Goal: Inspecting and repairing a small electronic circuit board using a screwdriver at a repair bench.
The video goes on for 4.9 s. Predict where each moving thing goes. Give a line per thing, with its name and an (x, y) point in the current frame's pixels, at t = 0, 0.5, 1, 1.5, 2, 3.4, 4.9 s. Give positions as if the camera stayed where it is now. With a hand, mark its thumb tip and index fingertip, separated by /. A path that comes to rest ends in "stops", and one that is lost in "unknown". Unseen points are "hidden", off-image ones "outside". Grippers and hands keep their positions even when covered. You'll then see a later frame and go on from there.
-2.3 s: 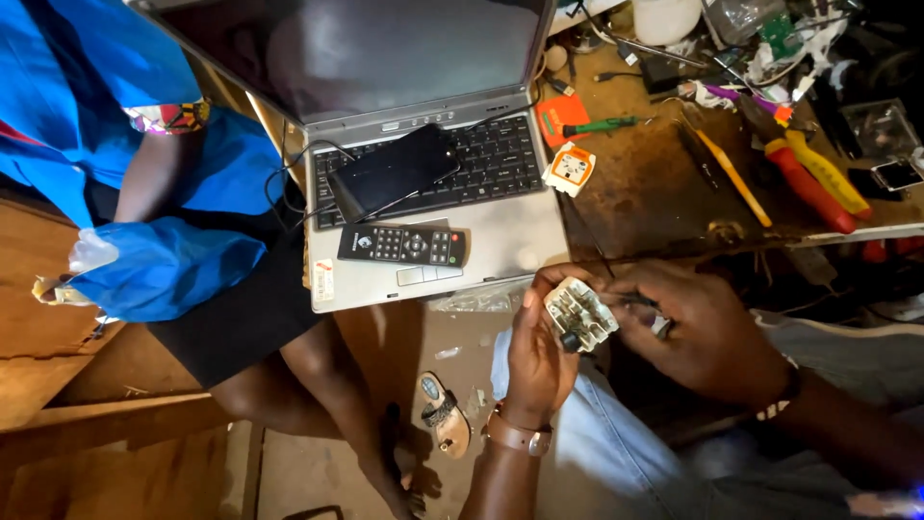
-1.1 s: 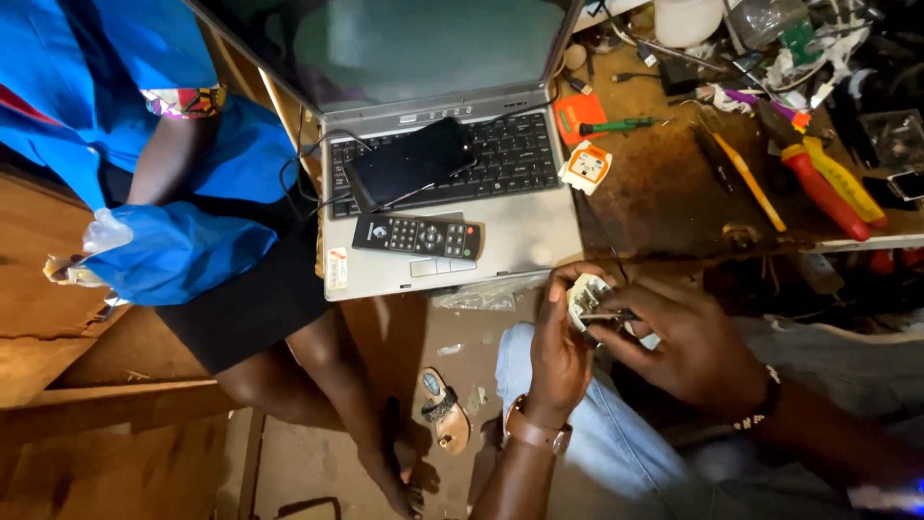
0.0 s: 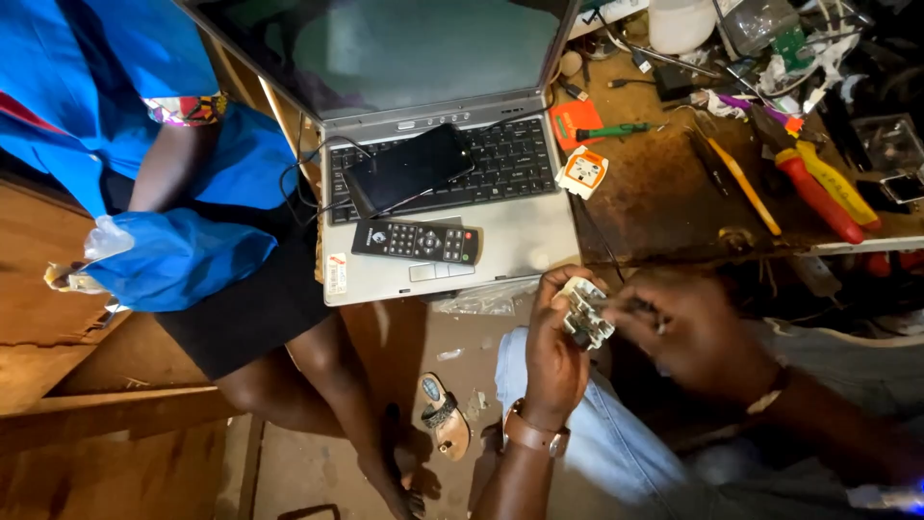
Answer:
white plug adapter body with exposed contacts: (585, 312) (604, 310) (605, 300) (611, 298) stops
white adapter cover with orange label: (582, 172) (582, 172) (582, 172) (664, 144) (679, 169) stops
thin dark metal hand tool: (635, 311) (708, 169) (714, 171) (721, 173) stops
left hand: (566, 298)/(585, 275) (624, 308)/(598, 280) (641, 312)/(609, 274) (645, 305)/(603, 276) (641, 297)/(599, 252) (642, 298)/(600, 267) (602, 297)/(595, 295)
right hand: (606, 318)/(613, 319) (729, 196)/(725, 176) (658, 210)/(651, 163) (676, 145)/(691, 122) (596, 174)/(585, 168) (656, 300)/(650, 289) (647, 302)/(639, 298)

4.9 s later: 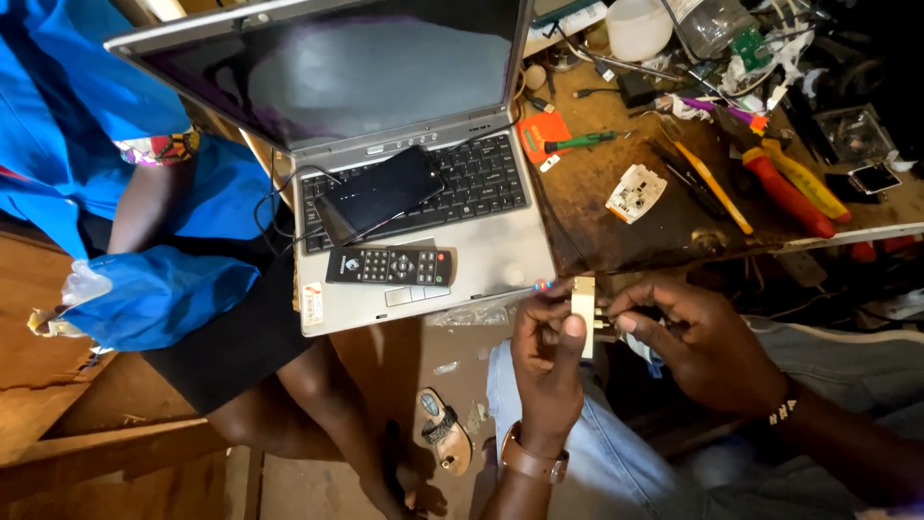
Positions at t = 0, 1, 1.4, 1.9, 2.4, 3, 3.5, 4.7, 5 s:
white plug adapter body with exposed contacts: (583, 313) (581, 313) (583, 311) (587, 313) (586, 315) (589, 316) (589, 317) (604, 312) (597, 313)
left hand: (573, 322)/(568, 318) (579, 325)/(569, 318) (583, 327)/(572, 320) (584, 326)/(578, 319) (580, 326)/(571, 322) (583, 328)/(577, 320) (580, 329)/(575, 321) (601, 326)/(593, 318) (588, 324)/(587, 316)
right hand: (622, 321)/(616, 316) (621, 322)/(615, 321) (620, 319)/(615, 328) (641, 296)/(628, 351) (617, 337)/(621, 324) (618, 339)/(614, 324) (617, 346)/(617, 333) (634, 326)/(622, 336) (624, 336)/(626, 325)

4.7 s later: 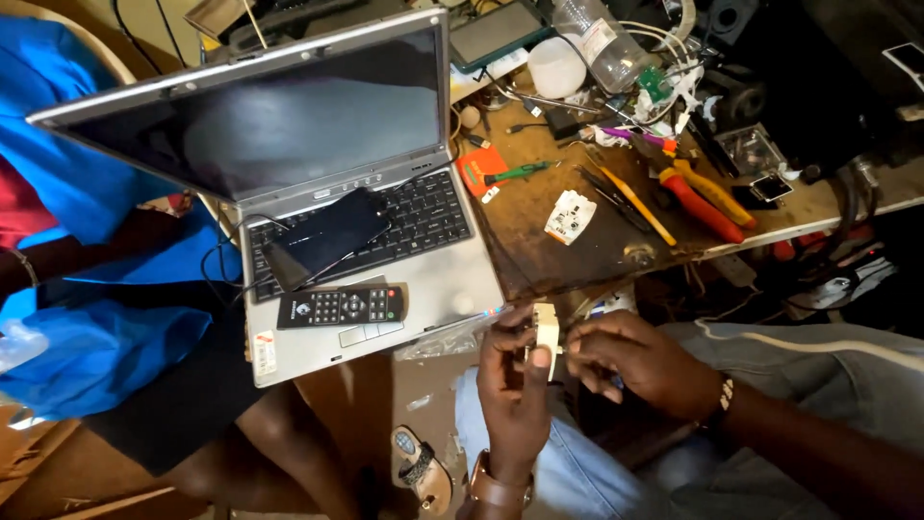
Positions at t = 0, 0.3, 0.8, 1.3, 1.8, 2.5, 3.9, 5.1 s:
left hand: (539, 349)/(535, 342) (528, 349)/(529, 341) (521, 343)/(523, 343) (520, 342)/(521, 340) (525, 345)/(526, 342) stops
right hand: (576, 346)/(568, 356) (565, 356)/(566, 346) (563, 360)/(557, 338) (561, 354)/(557, 344) (564, 364)/(568, 344) (559, 364)/(561, 345) (578, 357)/(564, 377) (560, 368)/(549, 348)

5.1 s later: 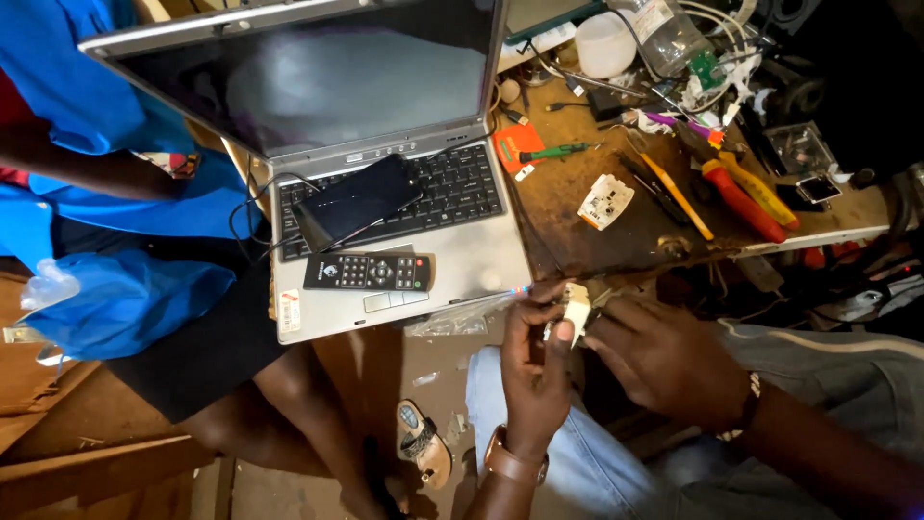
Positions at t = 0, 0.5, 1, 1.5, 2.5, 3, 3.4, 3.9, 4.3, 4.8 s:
left hand: (563, 323)/(562, 316) (561, 326)/(566, 315) (552, 321)/(552, 316) (558, 325)/(562, 316) (554, 325)/(559, 320) (550, 324)/(552, 323) (563, 322)/(563, 315) (564, 322)/(564, 319) (600, 332)/(575, 324) (573, 327)/(556, 310)
right hand: (589, 347)/(579, 327) (590, 346)/(579, 341) (588, 349)/(586, 320) (590, 338)/(595, 359) (595, 362)/(586, 347) (593, 353)/(572, 317) (593, 337)/(592, 346) (589, 351)/(576, 336) (588, 342)/(575, 323) (596, 341)/(581, 334)

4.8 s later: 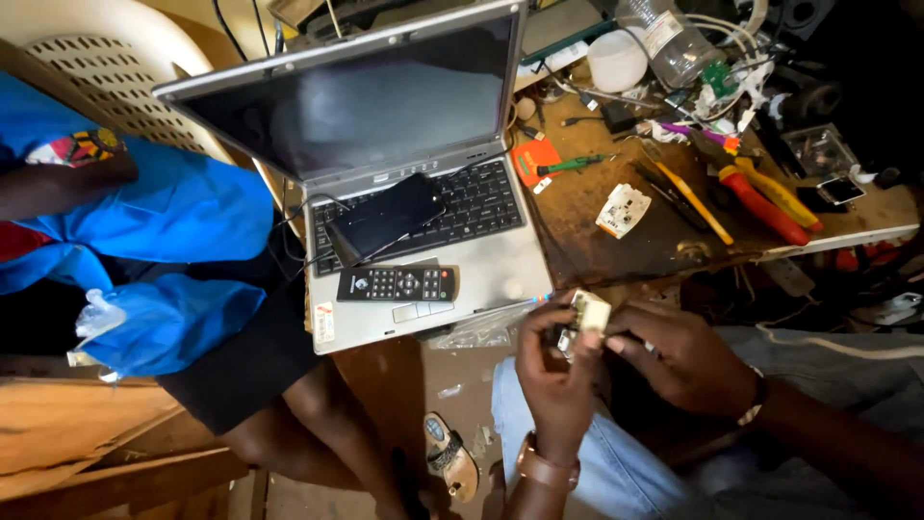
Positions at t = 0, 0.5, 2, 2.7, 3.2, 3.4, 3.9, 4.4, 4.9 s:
white plug adapter body with exposed contacts: (586, 318) (591, 324) (585, 348) (590, 344) (580, 344) (580, 346) (588, 343) (585, 342) (589, 351)
left hand: (589, 331)/(574, 316) (583, 327)/(572, 322) (578, 318)/(572, 348) (589, 332)/(573, 347) (573, 319)/(563, 343) (570, 320)/(568, 344) (583, 329)/(571, 343) (571, 328)/(568, 342) (574, 354)/(569, 350)
right hand: (614, 344)/(599, 339) (608, 352)/(597, 331) (602, 347)/(604, 334) (613, 339)/(628, 361) (606, 322)/(606, 348) (605, 337)/(599, 342) (611, 324)/(605, 348) (604, 335)/(611, 345) (609, 368)/(621, 359)

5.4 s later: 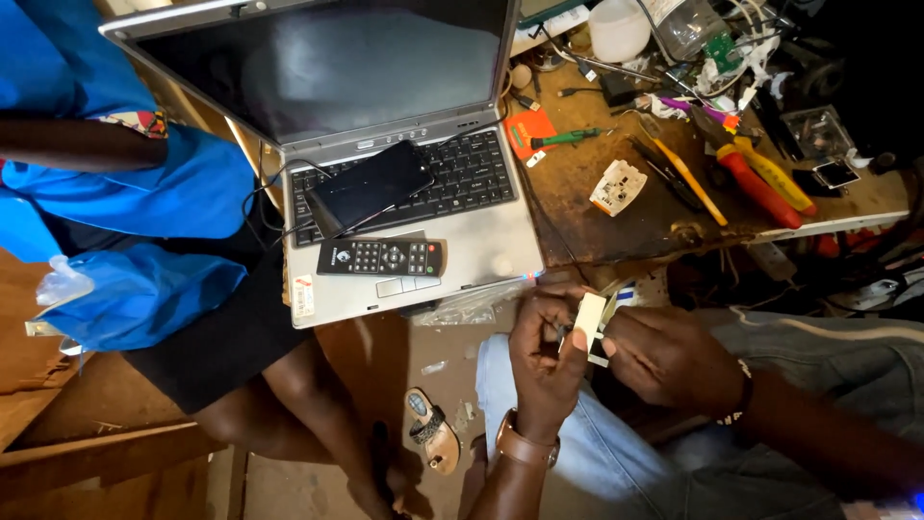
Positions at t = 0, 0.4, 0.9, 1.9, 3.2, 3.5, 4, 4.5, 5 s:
white plug adapter body with exposed contacts: (589, 325) (579, 316) (578, 345) (587, 307) (548, 311) (538, 307) (543, 309) stops
thin dark metal hand tool: (671, 182) (671, 182) (671, 182) (671, 182) (674, 174) (590, 320) (588, 308) stops
left hand: (578, 329)/(568, 332) (567, 334)/(564, 305) (565, 363)/(561, 318) (559, 311)/(570, 271) (498, 293)/(558, 259) (504, 295)/(541, 256) (513, 292)/(533, 278) (571, 313)/(551, 268) (573, 307)/(550, 270)
right hand: (608, 343)/(616, 350) (601, 350)/(601, 327) (594, 385)/(605, 367) (611, 311)/(599, 320) (682, 197)/(695, 185) (610, 339)/(595, 316) (603, 325)/(589, 304) (608, 331)/(595, 310) (600, 326)/(585, 309)

